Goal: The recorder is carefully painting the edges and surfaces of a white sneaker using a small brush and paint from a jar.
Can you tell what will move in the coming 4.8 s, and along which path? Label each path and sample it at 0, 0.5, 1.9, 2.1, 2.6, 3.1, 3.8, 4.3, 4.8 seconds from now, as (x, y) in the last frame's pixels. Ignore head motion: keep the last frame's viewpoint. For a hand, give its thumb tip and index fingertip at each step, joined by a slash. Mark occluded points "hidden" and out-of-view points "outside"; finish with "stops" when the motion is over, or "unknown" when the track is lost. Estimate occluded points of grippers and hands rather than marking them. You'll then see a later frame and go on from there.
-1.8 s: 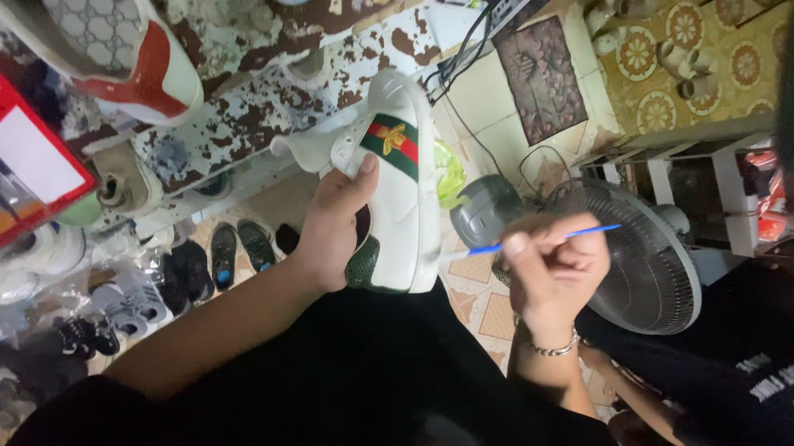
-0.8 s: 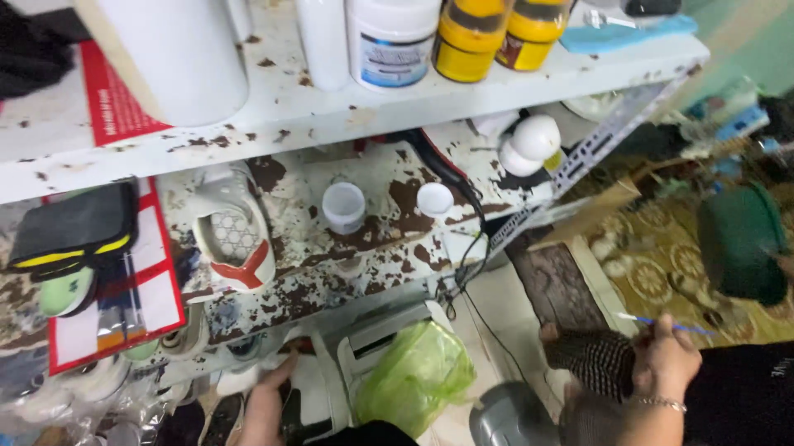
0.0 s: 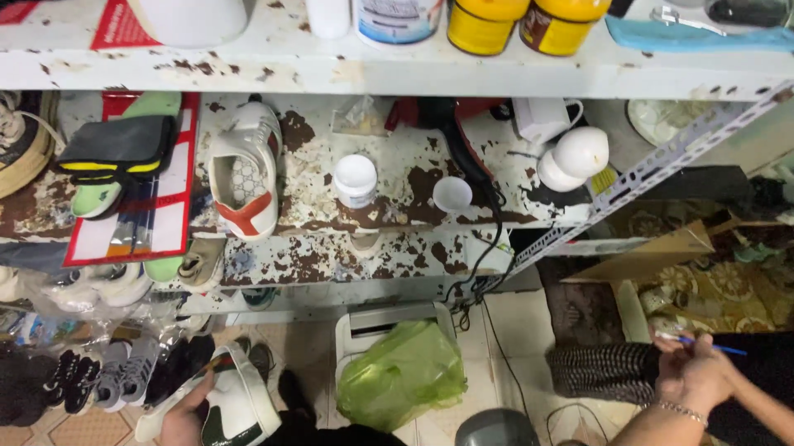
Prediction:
white sneaker with green and red stripe: (236, 396) (244, 382) (240, 385) (241, 395) (231, 426) (219, 411) (307, 373) (314, 380) (279, 379)
short bright blue paintbrush: (705, 343) (708, 362) hidden hidden hidden hidden hidden hidden hidden
long dark blue paintbrush: hidden hidden hidden hidden hidden hidden (515, 406) (534, 288) (441, 141)
left hand: (216, 372)/(226, 363) (220, 358)/(229, 352) (218, 362)/(240, 362) (217, 369)/(238, 367) (203, 410)/(225, 403) (192, 396)/(211, 392) (296, 345)/(309, 342) (302, 373)/(317, 359) (289, 396)/(299, 372)
right hand: (701, 339)/(687, 336) (708, 353)/(700, 348) unknown

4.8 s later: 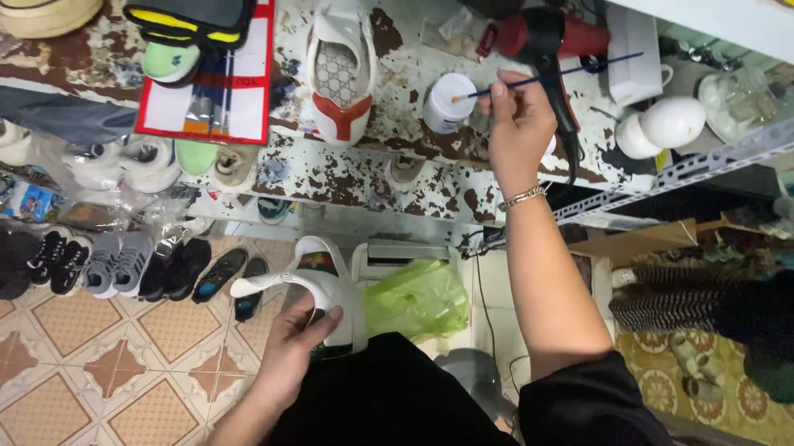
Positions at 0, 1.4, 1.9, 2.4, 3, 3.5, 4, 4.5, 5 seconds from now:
white sneaker with green and red stripe: (323, 295) (552, 313) (622, 322) (642, 340) (626, 396) (590, 371) (548, 336) (455, 277) (345, 312)
long dark blue paintbrush: (546, 77) (686, 394) (767, 416) outside outside outside outside (674, 313) (550, 78)
left hand: (335, 312)/(341, 292) (563, 300)/(569, 316) (639, 305)/(642, 322) (669, 320)/(667, 338) (664, 379)/(670, 406) (617, 344)/(615, 347) (578, 306)/(582, 317) (467, 240)/(481, 253) (386, 372)/(374, 316)
right hand: (499, 85)/(500, 79) (670, 381)/(669, 388) (754, 402)/(750, 405) outside outside outside outside (645, 297)/(669, 303) (493, 87)/(507, 86)

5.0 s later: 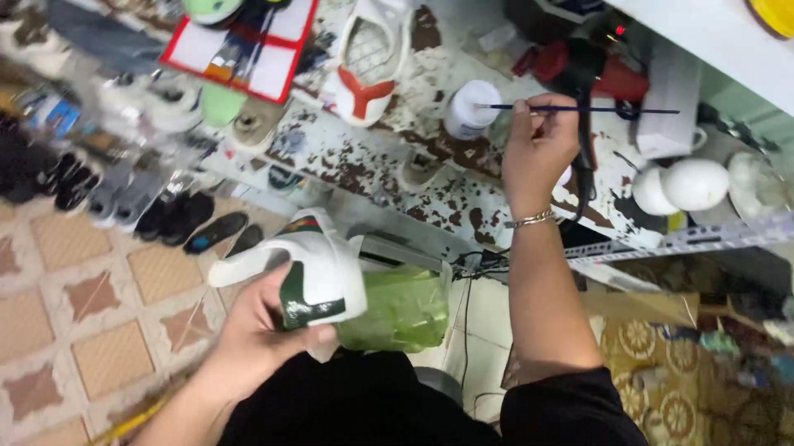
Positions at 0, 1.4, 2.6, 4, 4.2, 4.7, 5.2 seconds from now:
white sneaker with green and red stripe: (314, 270) (176, 430) outside outside outside (104, 398) (162, 360)
long dark blue paintbrush: (577, 109) (403, 284) (406, 300) (545, 201) (559, 124) (522, 75) (538, 111)
left hand: (335, 340)/(340, 283) outside/(169, 410) outside outside (207, 438)/(143, 445) (181, 408)/(151, 394) (140, 358)/(91, 336)
right hand: (520, 105)/(533, 106) (373, 288)/(387, 285) (376, 306)/(395, 304) (487, 176)/(505, 177) (512, 108)/(527, 109) (484, 73)/(497, 69) (515, 95)/(520, 101)

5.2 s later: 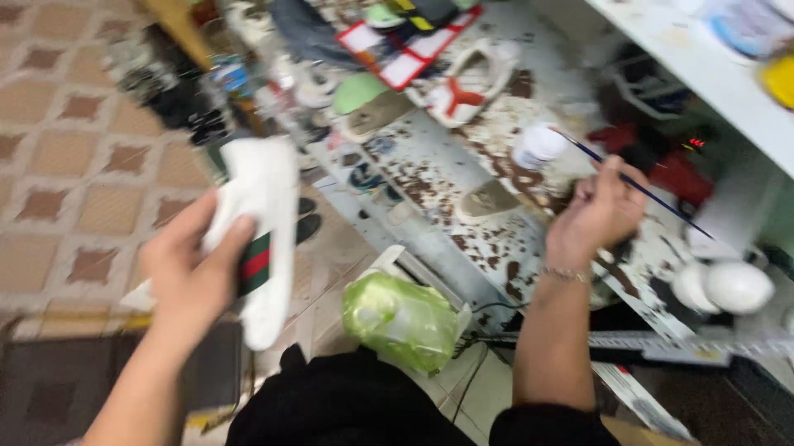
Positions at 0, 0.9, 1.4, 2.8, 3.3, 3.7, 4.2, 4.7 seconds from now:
white sneaker with green and red stripe: (258, 238) (293, 279) (284, 289) (277, 286) (215, 280) (169, 281) (213, 264) (307, 222)
long dark blue paintbrush: (630, 182) (463, 246) (470, 237) (454, 249) (608, 203) (603, 164) (622, 183) (451, 259)
left hand: (249, 226)/(228, 196) (292, 245)/(303, 199) (285, 257)/(300, 211) (276, 257)/(283, 205) (187, 267)/(206, 251) (143, 293)/(147, 271) (199, 265)/(195, 244) (292, 229)/(296, 210)
right hand: (613, 162)/(616, 170) (440, 234)/(457, 234) (448, 230)/(461, 231) (426, 251)/(441, 250) (583, 184)/(595, 190) (580, 155)/(590, 158) (605, 162)/(605, 168) (439, 262)/(445, 255)

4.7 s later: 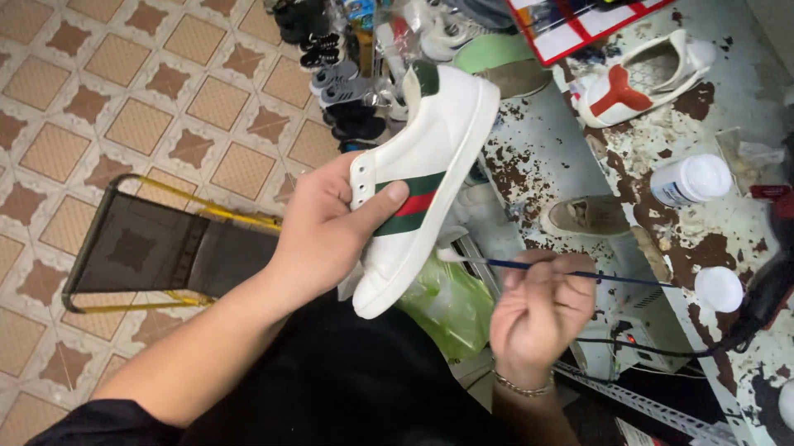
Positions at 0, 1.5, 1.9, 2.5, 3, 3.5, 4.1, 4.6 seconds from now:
white sneaker with green and red stripe: (416, 186) (400, 208) (394, 207) (372, 209) (302, 201) (315, 191) (440, 206) (435, 207)
long dark blue paintbrush: (558, 270) (559, 284) (547, 297) (586, 251) outside outside (597, 289) (572, 320)
left hand: (400, 190)/(408, 169) (381, 219)/(392, 194) (369, 214)/(379, 191) (346, 216)/(357, 192) (303, 228)/(305, 209) (328, 211)/(305, 180) (449, 206)/(444, 169) (451, 211)/(451, 173)
right hand: (542, 268)/(552, 263) (524, 269)/(546, 274) (510, 287)/(530, 285) (570, 237)/(585, 245) (756, 180)/(771, 191) outside/(793, 205) (591, 286)/(600, 284) (558, 306)/(575, 311)

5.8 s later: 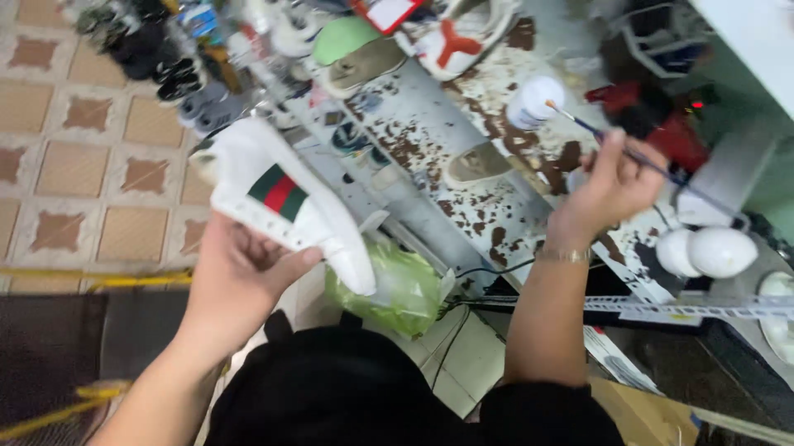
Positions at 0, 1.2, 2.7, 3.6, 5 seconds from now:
white sneaker with green and red stripe: (283, 201) (348, 213) (383, 238) (406, 227) outside
long dark blue paintbrush: (639, 159) (510, 233) (528, 284) (524, 279) (507, 411)
left hand: (314, 250)/(280, 194) (353, 210)/(354, 188) (383, 228)/(389, 212) (399, 234)/(412, 205) (305, 26)/outside
right hand: (615, 134)/(626, 144) (516, 228)/(518, 228) (507, 281)/(524, 284) (519, 274)/(532, 281) (497, 382)/(487, 394)

